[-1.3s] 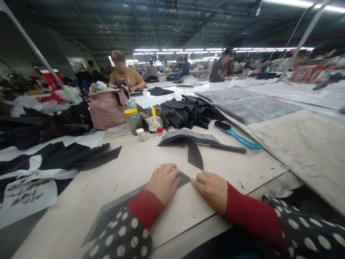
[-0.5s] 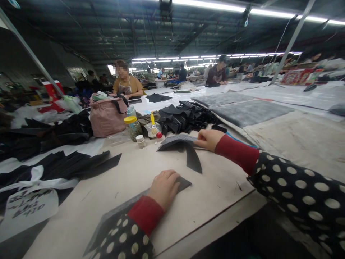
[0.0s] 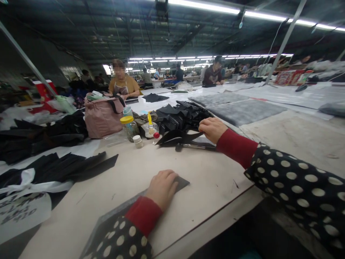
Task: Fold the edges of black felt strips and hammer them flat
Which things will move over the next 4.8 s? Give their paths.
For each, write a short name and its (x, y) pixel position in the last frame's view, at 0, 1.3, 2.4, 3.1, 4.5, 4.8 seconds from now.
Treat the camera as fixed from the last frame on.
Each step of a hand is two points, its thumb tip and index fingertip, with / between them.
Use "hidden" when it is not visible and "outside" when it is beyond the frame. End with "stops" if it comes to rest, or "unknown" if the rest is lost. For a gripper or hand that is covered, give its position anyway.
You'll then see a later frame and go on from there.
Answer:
black felt strip: (129, 206) (133, 203) (131, 203) (133, 204) (142, 199) (177, 189)
stack of black felt strips: (184, 136) (192, 148) (190, 142) (188, 145) (196, 146) (196, 146)
black-handled hammer: (204, 147) (214, 156) (212, 156) (217, 159) stops
left hand: (177, 182)/(179, 177) (174, 183)/(178, 178) (179, 160)/(181, 155) (180, 182)/(183, 181) (179, 183)/(178, 177) (176, 182)/(180, 178)
right hand: (205, 133)/(201, 134) (223, 157)/(221, 155) (211, 135)/(206, 139) (190, 150)/(189, 149) (187, 180)/(185, 177) (191, 178)/(187, 175)

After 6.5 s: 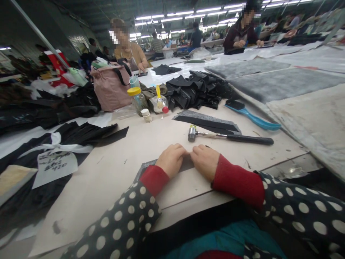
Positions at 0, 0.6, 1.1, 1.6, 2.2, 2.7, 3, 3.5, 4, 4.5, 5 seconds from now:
black felt strip: (186, 163) (180, 166) (175, 166) (168, 170) (168, 169) (168, 171) (173, 166) (174, 167) (172, 167) (170, 170) (170, 170)
left hand: (181, 156)/(188, 157) (170, 160)/(177, 160) (159, 163)/(166, 160) (156, 165)/(163, 162) (148, 164)/(153, 160) (144, 166)/(148, 164) (138, 165)/(145, 163) (153, 170)/(155, 167) (154, 176)/(156, 166) (149, 170)/(152, 159) (149, 168)/(156, 167)
right hand: (193, 157)/(194, 159) (187, 159)/(181, 160) (181, 160)/(178, 160) (170, 165)/(172, 167) (170, 165)/(159, 162) (169, 167)/(161, 168) (162, 173)/(163, 170) (161, 182)/(164, 174) (164, 179)/(168, 178) (164, 164)/(159, 164) (164, 166)/(160, 168)

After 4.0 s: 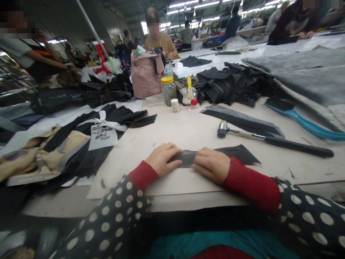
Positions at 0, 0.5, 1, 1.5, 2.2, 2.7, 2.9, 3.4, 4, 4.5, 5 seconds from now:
black felt strip: (199, 157) (196, 160) (196, 160) (199, 159) (220, 190) (212, 184) (213, 187) (210, 186) (200, 172) (205, 177) (208, 185)
left hand: (181, 161)/(183, 153) (177, 155)/(180, 146) (177, 154)/(182, 154) (181, 158)/(182, 157) (187, 153)/(189, 144) (181, 148)/(184, 144) (182, 147)/(184, 144) (177, 143)/(182, 143) (174, 149)/(180, 146) (180, 145)/(187, 135) (181, 145)/(188, 144)
right hand: (192, 166)/(195, 166) (191, 153)/(185, 152) (191, 155)/(186, 156) (206, 157)/(201, 157) (210, 168)/(208, 165) (195, 150)/(190, 144) (190, 144)/(186, 142) (190, 144)/(185, 144) (192, 145)/(184, 150) (190, 142)/(185, 141) (196, 142)/(190, 143)

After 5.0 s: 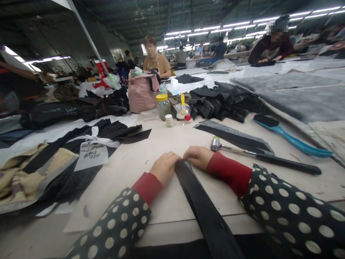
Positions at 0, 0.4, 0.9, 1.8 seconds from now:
black felt strip: (204, 209) (201, 207) (205, 211) (190, 172)
left hand: (175, 163)/(182, 161) (176, 165)/(182, 166) (182, 166)/(185, 162) (180, 165)/(183, 165)
right hand: (190, 159)/(184, 160) (188, 163)/(187, 165) (194, 183)/(201, 176) (191, 164)/(189, 163)

